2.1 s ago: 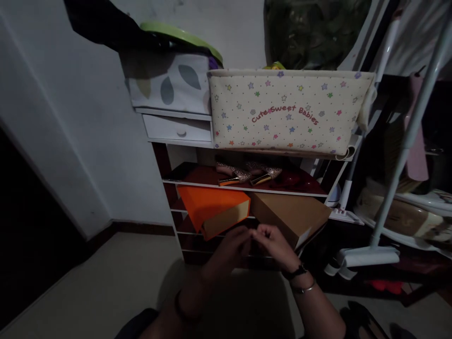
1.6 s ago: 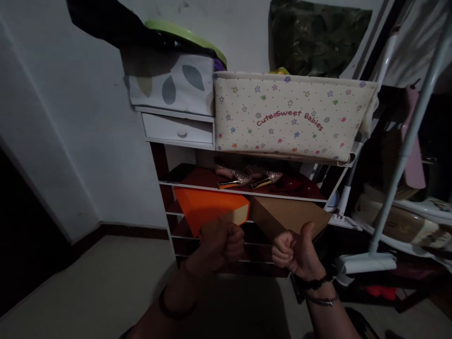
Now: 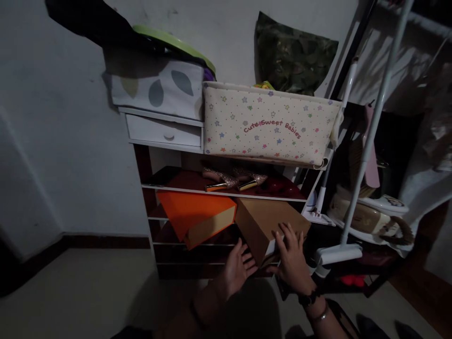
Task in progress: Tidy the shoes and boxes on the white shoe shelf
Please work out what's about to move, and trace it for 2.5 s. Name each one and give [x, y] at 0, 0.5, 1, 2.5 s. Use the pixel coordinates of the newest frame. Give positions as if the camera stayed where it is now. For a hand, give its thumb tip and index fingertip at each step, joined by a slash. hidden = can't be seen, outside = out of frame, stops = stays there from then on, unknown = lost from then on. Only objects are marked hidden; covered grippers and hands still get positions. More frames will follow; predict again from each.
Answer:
brown cardboard shoe box: [270, 225] [282, 248] [292, 271] [268, 217]
left hand: [239, 238]/[252, 243] [234, 242]/[252, 244] [248, 251]/[245, 235] [245, 222]/[243, 216]
right hand: [271, 260]/[273, 233] [293, 306]/[289, 288] [335, 304]/[316, 289] [279, 228]/[292, 218]

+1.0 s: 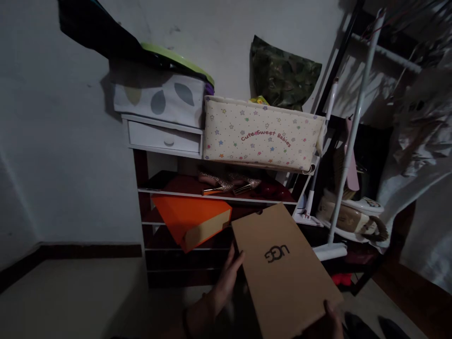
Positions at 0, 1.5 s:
brown cardboard shoe box: [285, 268] [262, 220]
left hand: [244, 251]/[240, 238] [240, 224]/[237, 219]
right hand: [322, 296]/[307, 285] [272, 230]/[284, 221]

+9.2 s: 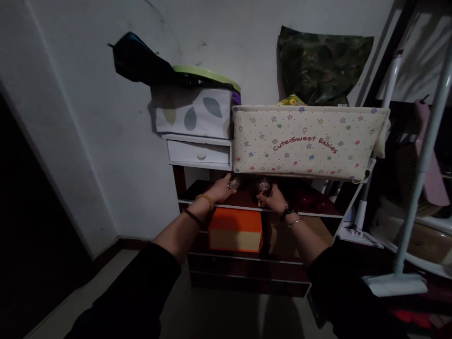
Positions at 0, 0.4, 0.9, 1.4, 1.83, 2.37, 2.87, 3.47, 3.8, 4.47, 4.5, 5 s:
glittery high-heeled shoe: [264, 186] [255, 188] stops
dark red shoe: [304, 201] [304, 201] [304, 201] [304, 201] [300, 199] [285, 190] stops
dark red shoe: [323, 204] [323, 204] [323, 204] [323, 204] [322, 201] [305, 191] [302, 193] stops
right hand: [257, 196]/[264, 183] [247, 197]/[256, 185] [248, 202]/[255, 189] [274, 200]/[283, 184] [320, 202]/[326, 199] [300, 195]/[306, 183] [293, 200]/[301, 187] [292, 200]/[304, 185] [290, 242]/[288, 243] [261, 276]/[262, 281] [262, 274]/[264, 279] [306, 267]/[314, 213]

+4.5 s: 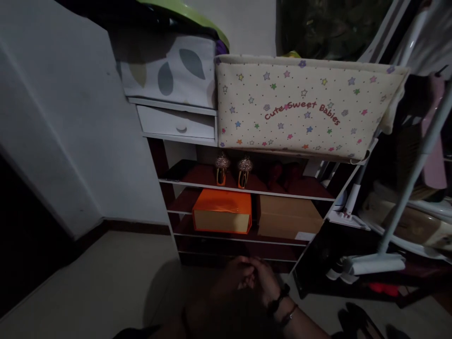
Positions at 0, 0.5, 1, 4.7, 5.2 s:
left hand: [257, 266]/[252, 265] [265, 272]/[241, 190] [253, 331]/[224, 195] unknown
right hand: [248, 256]/[249, 260] [293, 252]/[307, 194] [325, 297]/[342, 207] [256, 269]/[253, 286] [256, 268]/[254, 282]

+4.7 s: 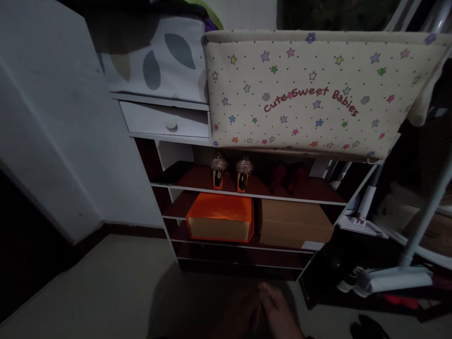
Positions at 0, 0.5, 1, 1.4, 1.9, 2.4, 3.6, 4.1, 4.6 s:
brown cardboard shoe box: [294, 224] [294, 224] [294, 224] [294, 224] [294, 224] [294, 224] [294, 224] [301, 226] [302, 227]
right hand: [258, 287]/[256, 305] [257, 287]/[256, 301] [259, 286]/[255, 300] [260, 285]/[257, 303] [261, 285]/[258, 304] [261, 285]/[257, 302] [275, 269]/[274, 277] [295, 247]/[300, 223] [296, 247]/[289, 235]

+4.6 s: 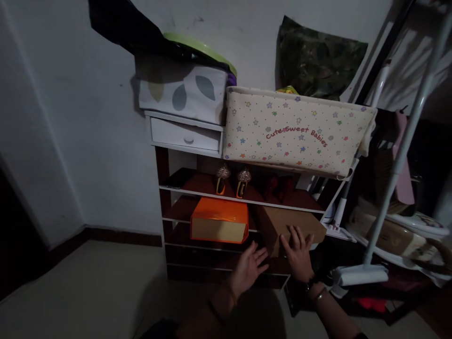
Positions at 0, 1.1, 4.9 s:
brown cardboard shoe box: [290, 231] [297, 278] [275, 236]
left hand: [252, 242]/[259, 242] [240, 253]/[244, 244] unknown
right hand: [284, 248]/[279, 237] [338, 312]/[326, 305] [276, 198]/[267, 183]

